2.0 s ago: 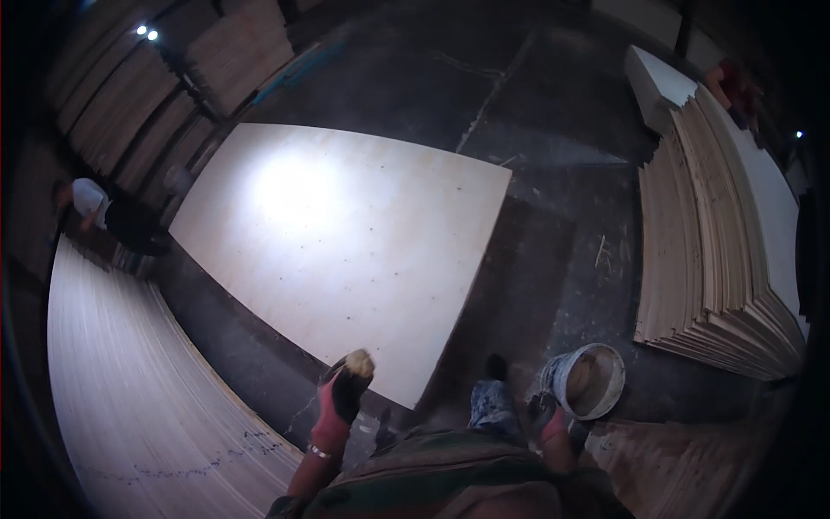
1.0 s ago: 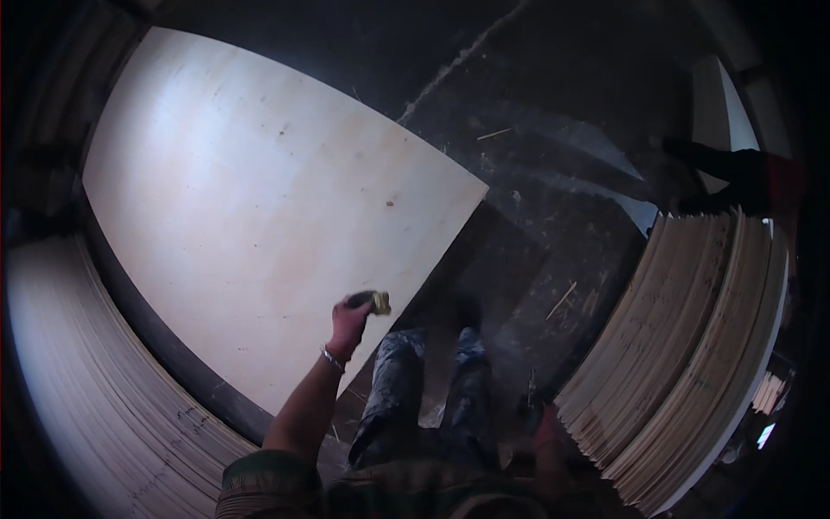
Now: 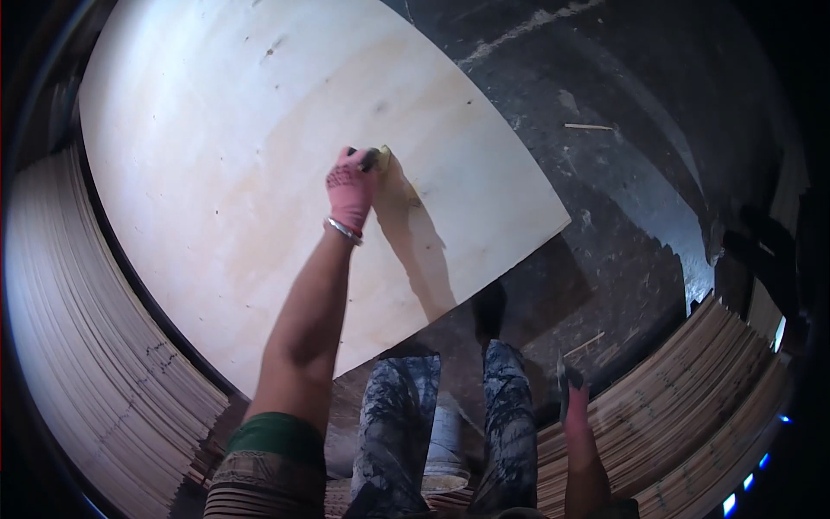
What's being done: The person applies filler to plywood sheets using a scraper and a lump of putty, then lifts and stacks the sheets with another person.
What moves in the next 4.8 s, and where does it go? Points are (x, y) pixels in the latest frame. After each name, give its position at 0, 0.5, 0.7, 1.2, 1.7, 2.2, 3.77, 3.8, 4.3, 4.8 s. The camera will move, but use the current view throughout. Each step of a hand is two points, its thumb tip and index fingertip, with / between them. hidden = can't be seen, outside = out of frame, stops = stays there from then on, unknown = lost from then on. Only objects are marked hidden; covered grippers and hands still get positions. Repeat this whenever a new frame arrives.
scraper with lump of yellow putty: (379, 158) (342, 239) (293, 206) (264, 48) (234, 48) (262, 91) hidden hidden hidden outside
narrow metal utility knife: (563, 371) (383, 183) (369, 227) (380, 62) (383, 65) (386, 69) hidden hidden hidden outside
left hand: (370, 168)/(372, 157) (331, 250)/(330, 236) (279, 216)/(279, 202) (254, 55)/(257, 49) (228, 53)/(231, 46) (254, 98)/(256, 86) unknown
right hand: (564, 375)/(563, 368) (399, 194)/(400, 192) (383, 211)/(382, 203) (398, 74)/(399, 51) unknown

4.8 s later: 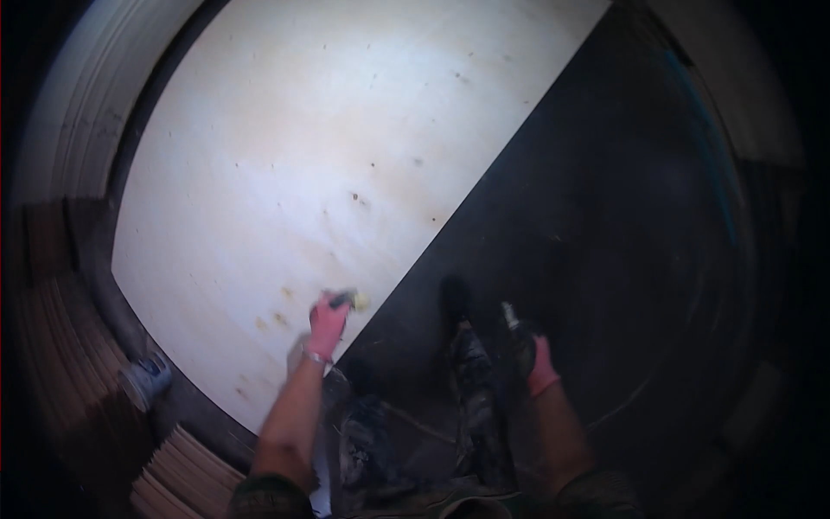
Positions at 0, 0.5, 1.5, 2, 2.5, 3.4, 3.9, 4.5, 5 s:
scraper with lump of yellow putty: (358, 301) (361, 214) (409, 202) (402, 389) (390, 398) (351, 324) (404, 349) (393, 385) (355, 469)
narrow metal utility knife: (511, 319) (496, 114) (482, 113) (391, 155) (337, 333) (481, 336) (357, 282) (436, 349) (306, 469)
left hand: (344, 305)/(339, 301) (360, 229)/(357, 218) (396, 205)/(391, 200) (396, 395)/(394, 388) (385, 407)/(382, 399) (353, 335)/(345, 330) (396, 361)/(389, 355) (384, 398)/(383, 391) (354, 474)/(356, 464)
right hand: (517, 333)/(511, 327) (503, 125)/(507, 118) (488, 122)/(494, 114) (405, 159)/(403, 152) (340, 334)/(332, 332) (480, 342)/(476, 334) (374, 295)/(369, 290) (435, 355)/(433, 352) (314, 472)/(309, 467)

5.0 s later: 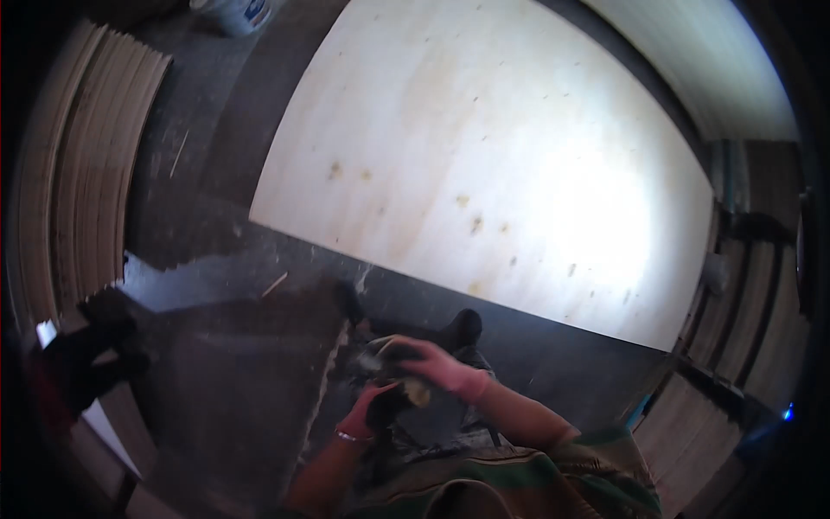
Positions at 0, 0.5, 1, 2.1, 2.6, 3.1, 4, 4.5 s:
scraper with lump of yellow putty: (415, 392) (216, 314) (159, 54) hidden hidden hidden outside (479, 9)
narrow metal utility knife: (376, 348) (160, 231) outside (339, 104) outside outside outside outside
left hand: (408, 395)/(418, 388) (204, 323)/(217, 308) (135, 64)/(139, 46) unknown
right hand: (399, 365)/(384, 350) (181, 249)/(188, 219) outside (310, 94)/(312, 101) outside outside outside outside

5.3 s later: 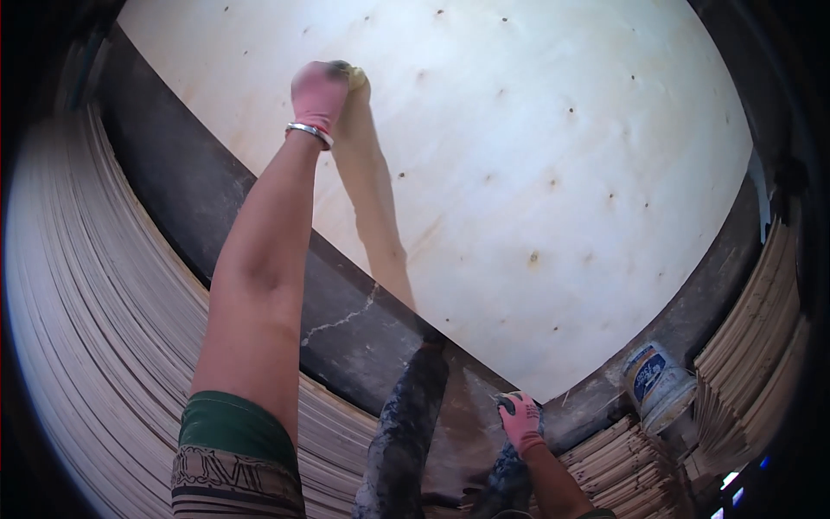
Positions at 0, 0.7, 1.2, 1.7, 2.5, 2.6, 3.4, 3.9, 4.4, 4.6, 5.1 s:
scraper with lump of yellow putty: (351, 78) (336, 467) outside outside outside outside outside outside outside outside outside
narrow metal utility knife: (504, 400) (556, 437) (504, 513) hidden hidden hidden hidden hidden outside hidden hidden
left hand: (342, 75)/(344, 77) (329, 474)/(334, 459) outside outside outside outside unknown
right hand: (500, 407)/(502, 398) (561, 446)/(557, 434) (504, 518)/(502, 507) unknown

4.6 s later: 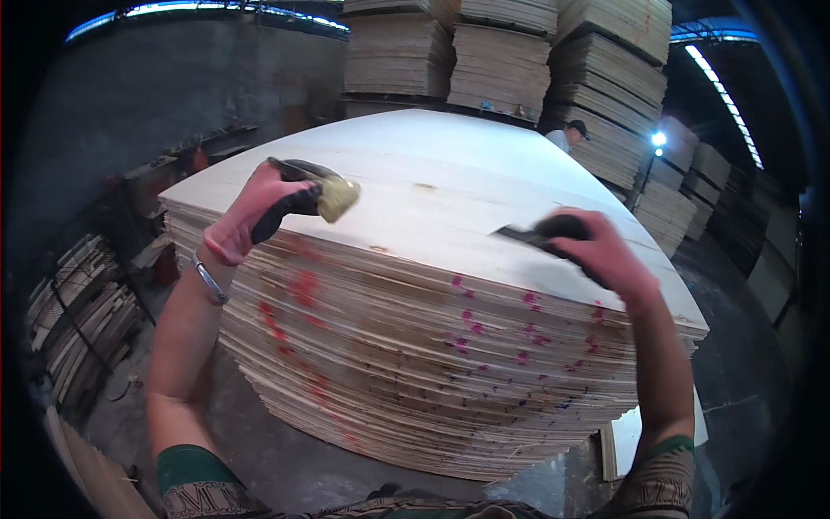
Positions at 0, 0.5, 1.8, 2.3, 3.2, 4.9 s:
scraper with lump of yellow putty: (335, 197) (382, 247) (347, 189) (350, 158) (684, 233) (560, 220)
narrow metal utility knife: (521, 236) (625, 254) (706, 296) (714, 251) (723, 268) (719, 271)
thin bundle of pale plywood sheets: (434, 175) (434, 175) (511, 200) (524, 201) (560, 206) (559, 199)
left hand: (318, 184)/(331, 178) (378, 230)/(364, 204) (326, 196)/(326, 183) (335, 172)/(328, 159) (690, 223)/(685, 218) (563, 210)/(556, 209)
right hand: (552, 246)/(540, 235) (640, 265)/(632, 265) (705, 308)/(712, 293) (720, 277)/(720, 263) (722, 285)/(725, 276) (723, 287)/(726, 278)

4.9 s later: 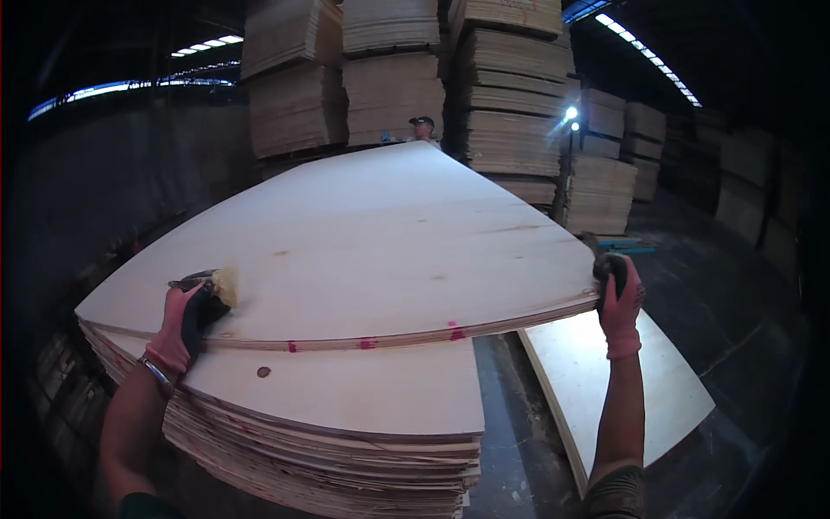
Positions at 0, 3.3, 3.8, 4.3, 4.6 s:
scraper with lump of yellow putty: (222, 285) hidden (496, 327) (601, 333) (646, 367)
narrow metal utility knife: (594, 249) hidden outside (636, 455) (665, 381)
thin bundle of pale plywood sheets: (370, 227) (624, 327) (594, 368) stops
left hand: (209, 278)/(223, 274) (608, 189)/(602, 167) (495, 336)/(497, 328) (599, 332)/(599, 333) (644, 358)/(642, 361)
right hand: (612, 271)/(612, 255) (563, 502)/(556, 504) outside (635, 455)/(632, 456) (665, 389)/(661, 385)

